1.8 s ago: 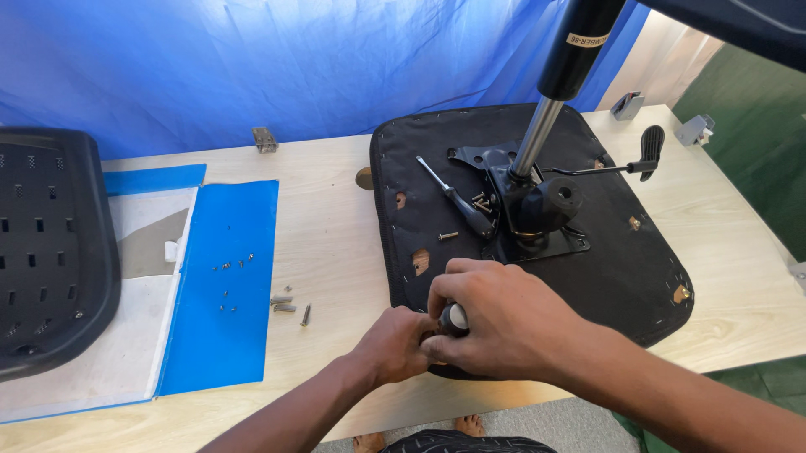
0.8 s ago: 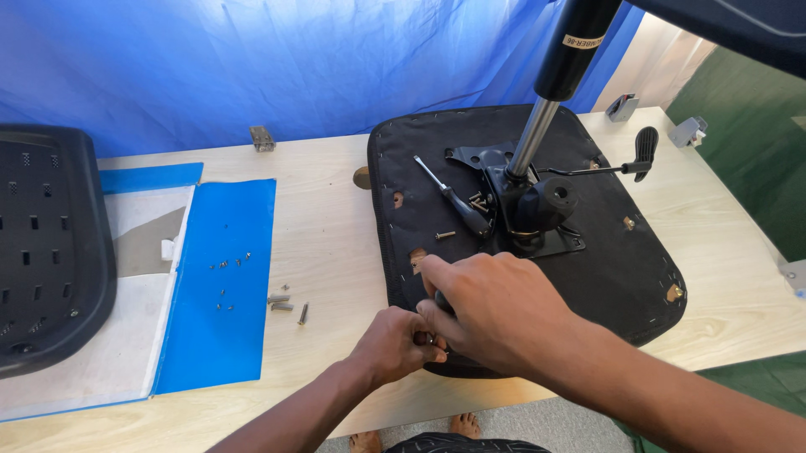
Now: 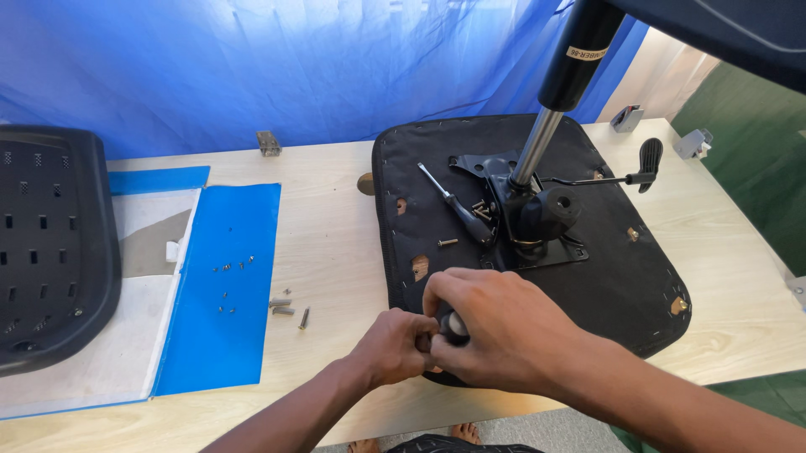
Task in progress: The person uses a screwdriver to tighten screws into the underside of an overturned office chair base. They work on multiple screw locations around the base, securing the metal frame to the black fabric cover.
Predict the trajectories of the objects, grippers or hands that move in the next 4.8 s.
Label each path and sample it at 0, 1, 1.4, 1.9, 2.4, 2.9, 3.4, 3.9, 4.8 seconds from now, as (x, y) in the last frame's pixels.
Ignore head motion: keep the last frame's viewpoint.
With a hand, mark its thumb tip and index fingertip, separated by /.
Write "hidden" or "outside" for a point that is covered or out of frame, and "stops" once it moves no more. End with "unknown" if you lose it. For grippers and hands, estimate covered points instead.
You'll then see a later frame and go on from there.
black-handled screwdriver with a pale end cap: (451, 326) (445, 328) (454, 323) (450, 327) (450, 327) (450, 303) (452, 304) (458, 305) (459, 311)
right hand: (438, 345)/(440, 316) (426, 340)/(445, 324) (424, 333)/(434, 310) (441, 339)/(456, 321) (470, 338)/(450, 332) (427, 315)/(436, 268) (452, 336)/(455, 335) (437, 305)/(467, 281) (429, 315)/(434, 288)

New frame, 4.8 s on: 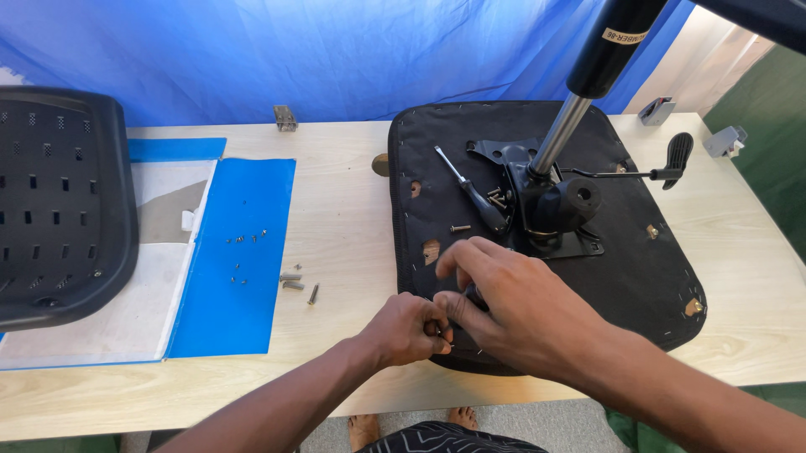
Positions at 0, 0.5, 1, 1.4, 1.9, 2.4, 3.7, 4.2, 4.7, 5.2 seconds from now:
black-handled screwdriver with a pale end cap: (471, 298) (472, 301) (467, 312) (464, 299) (458, 306) (462, 299) (460, 308) (473, 295) (464, 319) (479, 305)
right hand: (441, 300)/(447, 273) (457, 299)/(466, 266) (443, 330)/(457, 318) (441, 307)/(443, 277) (435, 314)/(435, 282) (445, 316)/(451, 268) (453, 306)/(462, 298) (459, 297)/(491, 298) (456, 339)/(489, 310) (472, 323)/(483, 302)

